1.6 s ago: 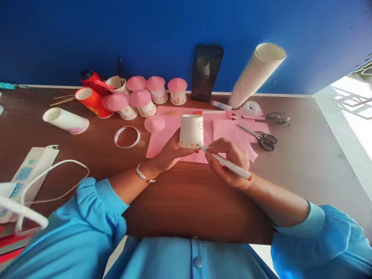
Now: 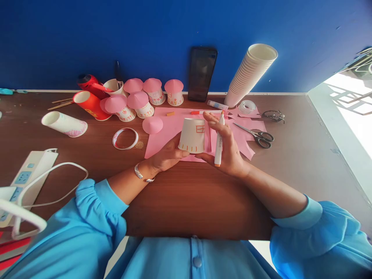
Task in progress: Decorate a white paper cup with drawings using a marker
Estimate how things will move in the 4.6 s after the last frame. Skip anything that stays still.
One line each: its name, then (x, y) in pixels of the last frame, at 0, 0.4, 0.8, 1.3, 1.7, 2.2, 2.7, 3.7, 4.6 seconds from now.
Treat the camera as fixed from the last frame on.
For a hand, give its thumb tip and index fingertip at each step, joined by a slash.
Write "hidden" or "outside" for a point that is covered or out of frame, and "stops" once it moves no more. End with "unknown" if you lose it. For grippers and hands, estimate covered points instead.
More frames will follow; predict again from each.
left hand: (192, 153)/(199, 137) (199, 154)/(200, 136) (194, 148)/(194, 130) (196, 151)/(195, 128) (197, 152)/(195, 129) (197, 151)/(194, 133) stops
right hand: (194, 157)/(207, 125) (194, 153)/(202, 127) (214, 156)/(204, 152) (207, 156)/(206, 157) (207, 155)/(206, 157) (206, 156)/(206, 159) (219, 150)/(216, 133) (215, 155)/(208, 145) (207, 157)/(207, 158)

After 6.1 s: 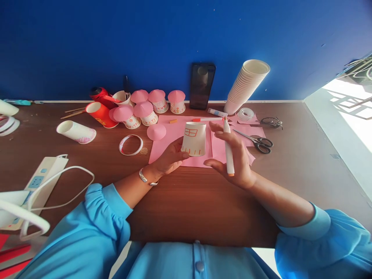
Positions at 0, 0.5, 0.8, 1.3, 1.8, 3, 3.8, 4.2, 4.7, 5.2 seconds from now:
left hand: (191, 155)/(196, 142) (200, 162)/(202, 139) (194, 154)/(193, 136) (196, 156)/(192, 135) (196, 158)/(193, 136) (197, 157)/(200, 140) (196, 154)/(196, 139) (197, 156)/(195, 141) (197, 156)/(196, 139) (192, 154)/(196, 136)
right hand: (204, 159)/(212, 136) (199, 154)/(201, 134) (215, 161)/(209, 143) (208, 162)/(207, 165) (206, 160)/(206, 163) (199, 156)/(202, 133) (209, 164)/(206, 167) (208, 162)/(207, 167) (208, 162)/(206, 168) (212, 153)/(213, 139)

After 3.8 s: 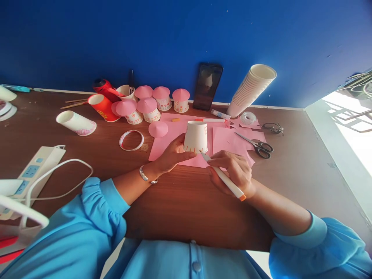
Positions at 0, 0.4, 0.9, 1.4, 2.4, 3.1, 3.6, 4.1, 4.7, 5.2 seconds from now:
right hand: (211, 164)/(208, 167) (210, 163)/(209, 167) (210, 163)/(208, 168) (214, 154)/(218, 139) (217, 166)/(208, 159) (214, 163)/(209, 161) (212, 162)/(208, 161) (217, 165)/(213, 162) (214, 163)/(211, 164) (213, 162)/(211, 163)

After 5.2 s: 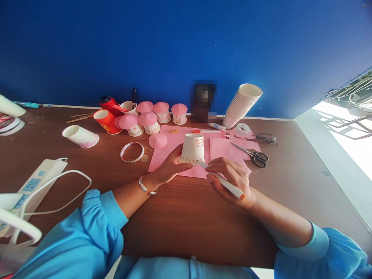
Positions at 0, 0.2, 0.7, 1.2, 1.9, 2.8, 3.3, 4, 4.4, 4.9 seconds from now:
left hand: (193, 165)/(195, 149) (193, 164)/(195, 149) (194, 164)/(196, 147) (190, 165)/(198, 149) (191, 165)/(196, 148) (187, 165)/(200, 152) (186, 155)/(185, 140) (190, 153)/(192, 160) (191, 153)/(188, 160) (190, 153)/(188, 160)
right hand: (210, 173)/(207, 174) (210, 173)/(207, 175) (209, 173)/(206, 176) (201, 170)/(210, 148) (200, 166)/(210, 144) (200, 167)/(209, 144) (204, 159)/(217, 137) (205, 158)/(215, 143) (205, 158)/(214, 140) (204, 158)/(213, 140)

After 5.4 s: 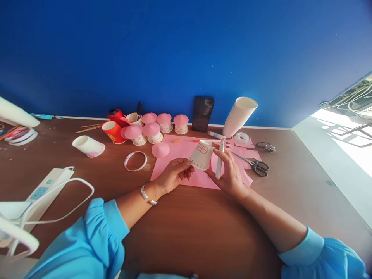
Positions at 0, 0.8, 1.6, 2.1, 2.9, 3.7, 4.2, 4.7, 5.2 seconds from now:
left hand: (192, 161)/(190, 169) (189, 158)/(189, 169) (194, 175)/(202, 163) (199, 176)/(200, 159) (189, 172)/(199, 156) (192, 173)/(197, 158) (191, 172)/(197, 158) (192, 171)/(195, 158) (195, 171)/(196, 161)
right hand: (206, 167)/(212, 149) (206, 167)/(214, 148) (201, 174)/(207, 152) (199, 174)/(205, 152) (212, 162)/(217, 146) unknown

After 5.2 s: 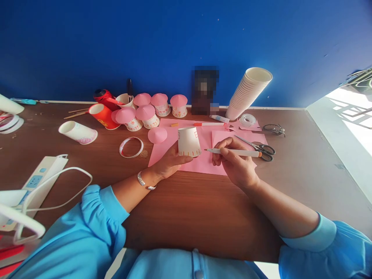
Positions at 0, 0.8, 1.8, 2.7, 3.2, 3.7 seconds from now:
right hand: (219, 148)/(220, 153) (220, 144)/(218, 150) (218, 142)/(212, 142) (211, 117)/(203, 115) (213, 110)/(205, 110) (211, 123)/(199, 122)

